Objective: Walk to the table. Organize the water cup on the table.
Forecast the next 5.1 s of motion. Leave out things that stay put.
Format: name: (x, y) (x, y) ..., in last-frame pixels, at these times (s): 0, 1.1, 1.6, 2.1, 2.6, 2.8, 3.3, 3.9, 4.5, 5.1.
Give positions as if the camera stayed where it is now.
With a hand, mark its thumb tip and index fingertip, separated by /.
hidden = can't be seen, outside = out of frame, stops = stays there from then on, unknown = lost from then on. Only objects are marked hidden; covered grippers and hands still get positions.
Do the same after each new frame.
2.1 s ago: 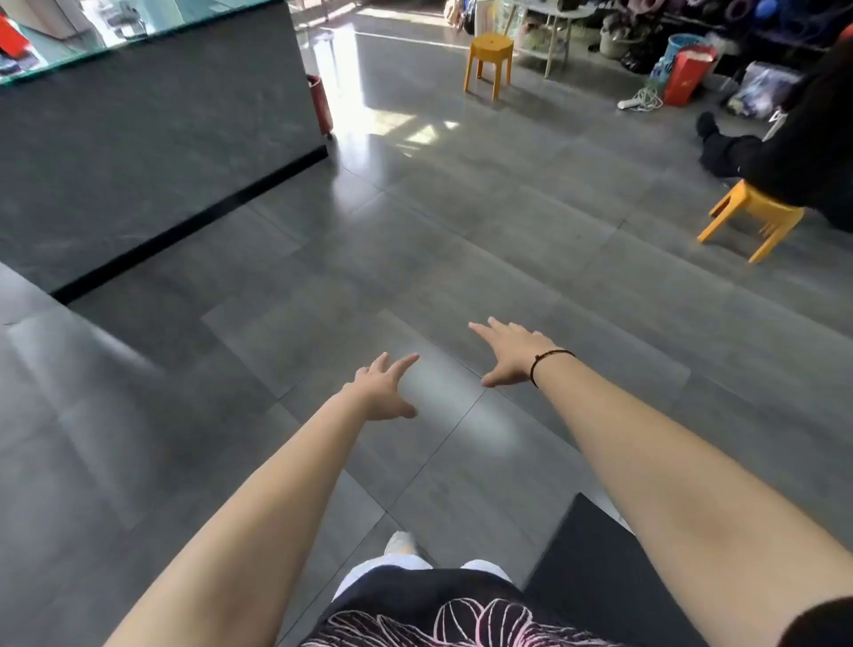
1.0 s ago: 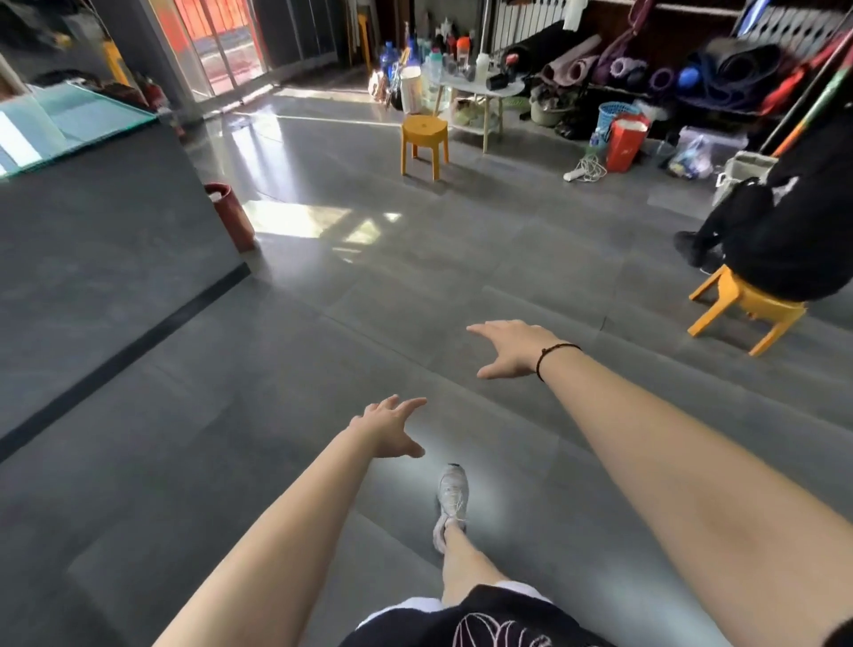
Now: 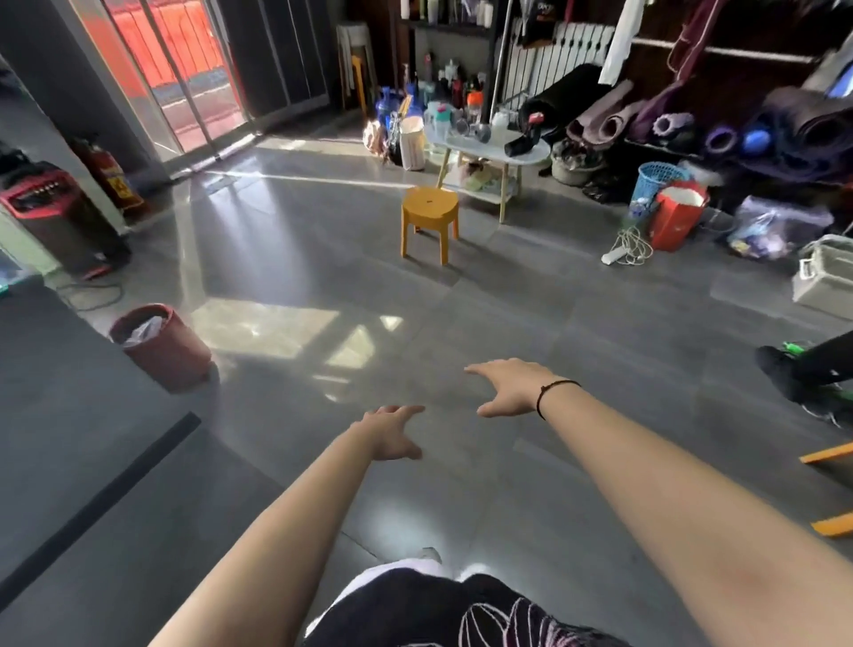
left hand: (422, 455)/(421, 404) (444, 190)/(441, 184) (462, 132)/(464, 130) (475, 115)/(476, 115) (483, 91)/(480, 93) (479, 84)/(476, 84) (491, 78)/(497, 76) (495, 106)/(501, 97) (502, 127)/(506, 116) (502, 129)/(506, 116)
right hand: (480, 409)/(465, 365) (485, 155)/(482, 150) (497, 108)/(499, 106) (501, 98)/(502, 100) (506, 86)/(503, 89) (505, 79)/(502, 81) (507, 82)/(513, 88) (515, 111)/(520, 117) (514, 143)/(530, 139) (513, 138)/(532, 139)

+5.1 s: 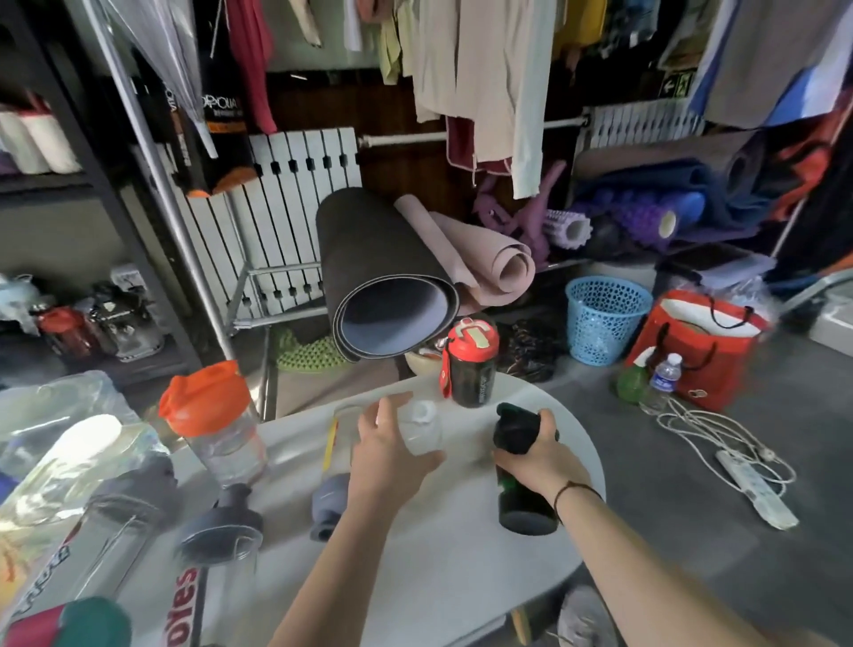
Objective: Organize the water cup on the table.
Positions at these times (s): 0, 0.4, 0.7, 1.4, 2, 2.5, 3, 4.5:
black shaker bottle with green cap: (525, 470) (548, 452) (538, 395) (556, 408) (540, 404) (545, 406) (544, 405) (538, 393)
translucent shaker bottle with white lid: (418, 427) (409, 399) (423, 376) (437, 371) (430, 371) stops
gray-lidded shaker bottle with yellow label: (337, 478) (337, 478) (337, 478) (337, 478) (337, 478) (371, 487) (352, 375) (370, 384)
left hand: (445, 452)/(410, 393) (439, 414)/(393, 356) (443, 376)/(405, 316) (455, 371)/(412, 315) (347, 387)/(348, 349) (328, 486)/(393, 441) (381, 398)/(344, 375) (401, 446)/(350, 411)
right hand: (496, 449)/(544, 408) (519, 436)/(563, 397) (513, 411)/(561, 356) (535, 440)/(564, 375) (518, 431)/(553, 375) (526, 436)/(558, 378) (527, 436)/(557, 377) (523, 424)/(534, 384)

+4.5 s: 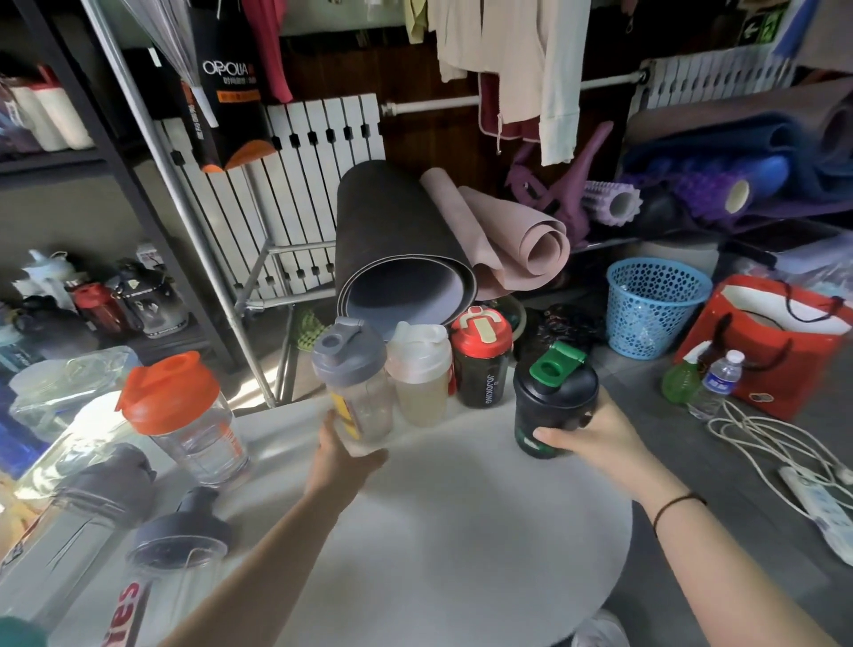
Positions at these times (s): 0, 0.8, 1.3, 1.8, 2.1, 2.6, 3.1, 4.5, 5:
black shaker bottle with green cap: (552, 400) (519, 400) stops
gray-lidded FoYes shaker bottle with whisk ball: (167, 567) (167, 567) (167, 567) (167, 567) (171, 615) (450, 428) (454, 402) stops
clear shaker bottle with orange lid: (185, 419) (185, 419) (185, 419) (185, 419) (185, 419) (185, 419) (185, 419) (181, 418) (285, 470)
left hand: (389, 451)/(337, 407) (412, 528)/(362, 459) (405, 524)/(354, 463) (234, 564)/(179, 482) (258, 588)/(172, 488) (475, 446)/(407, 391) (484, 423)/(409, 366) (238, 410)/(148, 416) (345, 488)/(281, 456)
right hand: (531, 438)/(549, 388) (507, 435)/(516, 390) (517, 505)/(555, 433) (512, 498)/(554, 434) (516, 494)/(555, 434) (522, 496)/(558, 433) (518, 495)/(558, 432) stops

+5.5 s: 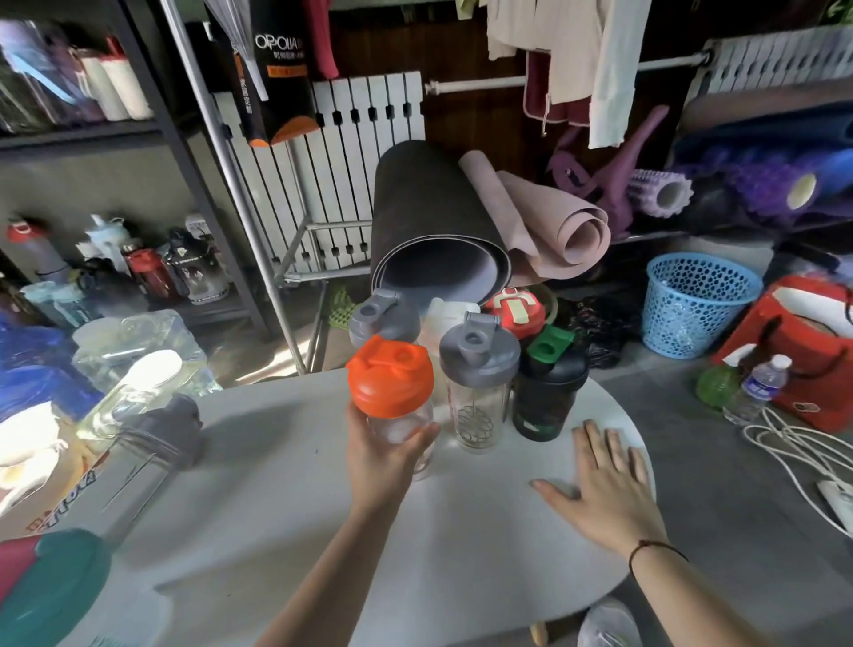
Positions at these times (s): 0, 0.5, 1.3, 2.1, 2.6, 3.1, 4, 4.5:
shaker bottle with teal lid and pink cap: (67, 596) (67, 596) (67, 596) (47, 618) (275, 531) (581, 449) (598, 441) (594, 442)
large gray-lidded shaker bottle with black lettering: (133, 467) (133, 467) (133, 467) (133, 467) (136, 472) (184, 458) (444, 465) (510, 445)
left hand: (438, 429)/(384, 389) (445, 421)/(383, 383) (366, 509)/(306, 428) outside/(7, 318) (163, 496)/(125, 435) (214, 475)/(168, 419) (472, 550)/(426, 436) (544, 509)/(481, 427)
right hand: (538, 475)/(580, 419) (539, 477)/(579, 421) (543, 474)/(578, 446) outside/(88, 550) (248, 604)/(267, 504) (544, 495)/(595, 439) (576, 491)/(612, 415) (574, 508)/(601, 453)

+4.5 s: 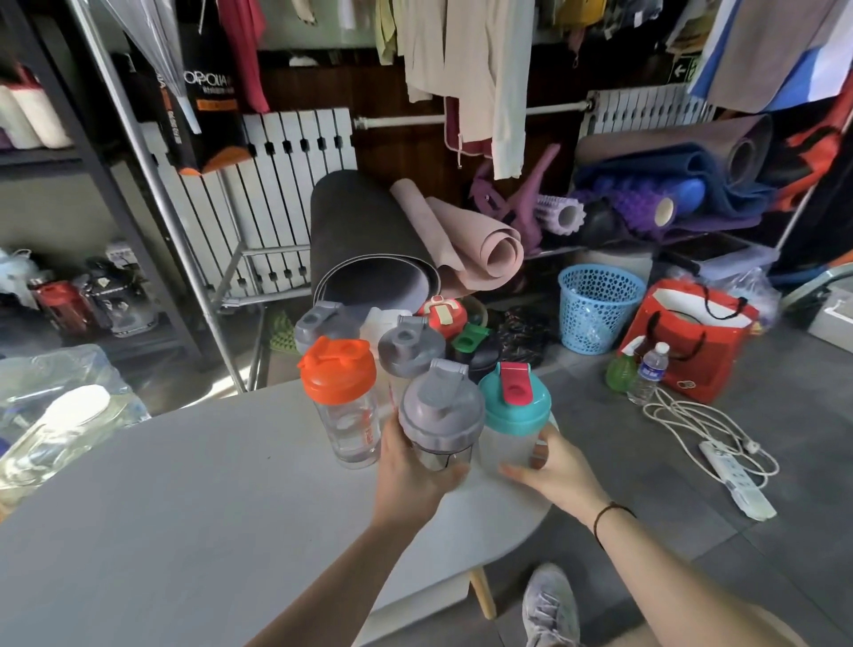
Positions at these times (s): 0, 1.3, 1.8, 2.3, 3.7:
left hand: (471, 467)/(417, 409) (467, 496)/(410, 431) (396, 543)/(346, 469) (378, 493)/(317, 429) (324, 417)/(300, 351)
right hand: (498, 469)/(518, 425) (503, 488)/(517, 431) (511, 493)/(518, 430) (511, 494)/(516, 437) (496, 497)/(511, 441)

